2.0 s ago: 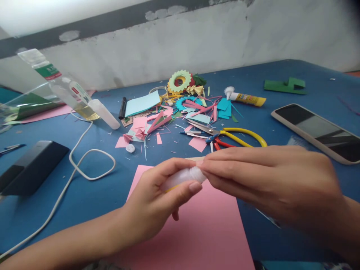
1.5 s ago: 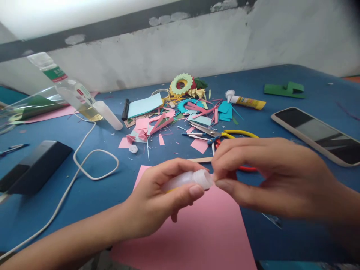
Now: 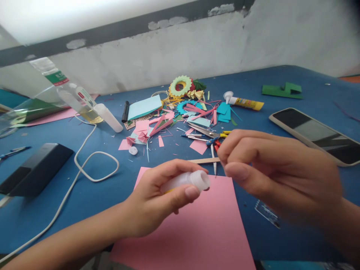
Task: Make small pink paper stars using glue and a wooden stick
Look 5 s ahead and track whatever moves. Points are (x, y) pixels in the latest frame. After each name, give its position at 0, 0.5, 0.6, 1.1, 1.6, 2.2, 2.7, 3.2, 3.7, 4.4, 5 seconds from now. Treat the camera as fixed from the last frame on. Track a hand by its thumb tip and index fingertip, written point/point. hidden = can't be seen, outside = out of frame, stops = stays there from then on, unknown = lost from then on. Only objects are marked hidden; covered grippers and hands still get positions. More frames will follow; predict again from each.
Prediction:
small translucent glue bottle with yellow label: (184, 181) (184, 181) (184, 180) (185, 179) (183, 179) (187, 193) (186, 183) (187, 182) (186, 183) (182, 183) (182, 182)
left hand: (201, 187)/(206, 177) (199, 187)/(204, 174) (200, 187)/(205, 174) (203, 182)/(208, 175) (201, 183)/(205, 174) (208, 207)/(212, 189) (206, 193)/(209, 183) (205, 190)/(209, 181) (203, 194)/(207, 182) (205, 192)/(204, 173) (200, 185)/(198, 172)
right hand: (221, 161)/(238, 187) (210, 171)/(198, 175) (210, 169)/(202, 173) (213, 169)/(209, 177) (216, 173)/(212, 185) (216, 197)/(223, 204) (223, 172)/(236, 188) (214, 178)/(203, 182) (215, 174)/(201, 179) (207, 171)/(202, 176) (216, 174)/(201, 182)

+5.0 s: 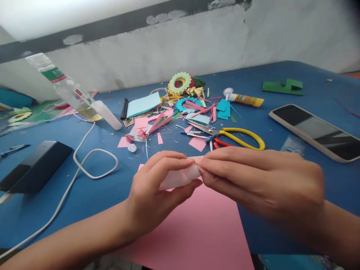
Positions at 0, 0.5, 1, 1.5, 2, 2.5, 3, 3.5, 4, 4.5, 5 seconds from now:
small translucent glue bottle with yellow label: (178, 178) (180, 188) (175, 186) (177, 187) (176, 182) (177, 183) (176, 181) (178, 176) (172, 178) (178, 172) (188, 174)
left hand: (197, 181)/(194, 168) (201, 193)/(200, 178) (200, 195)/(194, 174) (200, 194)/(196, 176) (197, 185)/(194, 171) (198, 187)/(194, 171) (195, 182)/(195, 170) (194, 178)/(197, 167) (192, 180)/(190, 166) (192, 182)/(194, 162) (193, 180)/(201, 171)
right hand: (212, 170)/(198, 178) (208, 171)/(205, 181) (207, 183)/(212, 198) (211, 177)/(221, 187) (204, 171)/(196, 176) (201, 169)/(211, 183) (198, 170)/(192, 174) (212, 167)/(207, 180) (201, 161)/(209, 175) (206, 158)/(185, 152) (197, 167)/(182, 166)

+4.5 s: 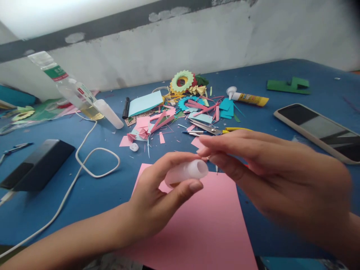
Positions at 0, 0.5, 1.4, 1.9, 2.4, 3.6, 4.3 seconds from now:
small translucent glue bottle with yellow label: (184, 173) (193, 175) (187, 173) (188, 174) (187, 175) (188, 176) (183, 176)
left hand: (199, 183)/(200, 162) (199, 181)/(208, 171) (195, 180)/(202, 166) (196, 183)/(205, 164) (196, 186)/(204, 165) (200, 184)/(199, 163) (197, 181)/(193, 166)
right hand: (214, 158)/(193, 152) (204, 167)/(188, 166) (200, 168)/(208, 175) (213, 155)/(198, 155) (203, 165)/(185, 173) (206, 166)/(204, 180) (207, 168)/(204, 178)

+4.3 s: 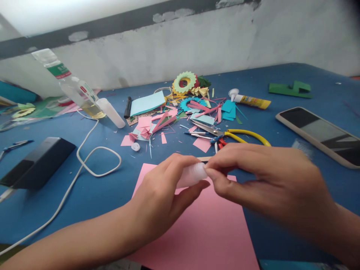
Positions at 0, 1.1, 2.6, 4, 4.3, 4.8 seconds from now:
left hand: (203, 182)/(199, 167) (214, 197)/(206, 172) (210, 188)/(205, 169) (209, 188)/(206, 171) (196, 179)/(211, 164) (200, 180)/(196, 164)
right hand: (213, 169)/(210, 179) (212, 165)/(220, 172) (226, 171)/(211, 182) (208, 172)/(216, 183) (209, 169)/(227, 192) (207, 164)/(202, 177)

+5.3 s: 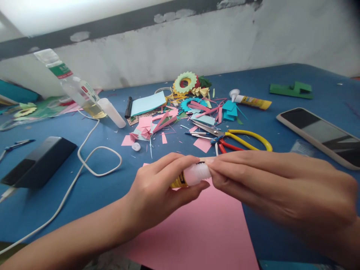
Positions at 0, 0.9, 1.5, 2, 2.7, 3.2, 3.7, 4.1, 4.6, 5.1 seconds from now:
small translucent glue bottle with yellow label: (188, 176) (195, 191) (194, 184) (193, 180) (190, 176) (191, 176) (188, 173) (188, 174) (187, 179) (191, 180)
left hand: (204, 182)/(201, 165) (229, 223)/(218, 182) (229, 210)/(216, 174) (220, 204)/(215, 171) (209, 187)/(208, 169) (204, 179)/(205, 167) (204, 176)/(202, 163) (207, 181)/(204, 166) (212, 189)/(206, 170) (222, 202)/(211, 170)
right hand: (225, 174)/(207, 181) (237, 193)/(245, 209) (243, 172)/(262, 197) (234, 175)/(206, 179) (212, 172)/(211, 182) (213, 167)/(205, 176) (218, 165)/(215, 174) (218, 169)/(215, 179) (233, 193)/(256, 212) (224, 168)/(220, 178)

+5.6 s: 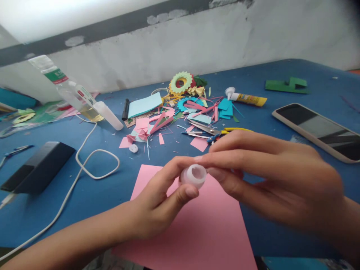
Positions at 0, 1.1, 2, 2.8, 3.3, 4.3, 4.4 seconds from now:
small translucent glue bottle with yellow label: (190, 177) (189, 176) (185, 170) (187, 185) (188, 191) (184, 181) (183, 181)
left hand: (198, 190)/(211, 168) (204, 183)/(207, 171) (201, 177)/(202, 163) (191, 166)/(209, 178) (196, 180)/(201, 182) (205, 178)/(201, 183) (204, 178)/(200, 183)
right hand: (213, 169)/(192, 173) (209, 170)/(208, 178) (217, 160)/(214, 170) (211, 171)/(204, 176) (210, 175)/(208, 188) (212, 178)/(211, 188) (212, 177)/(209, 187)

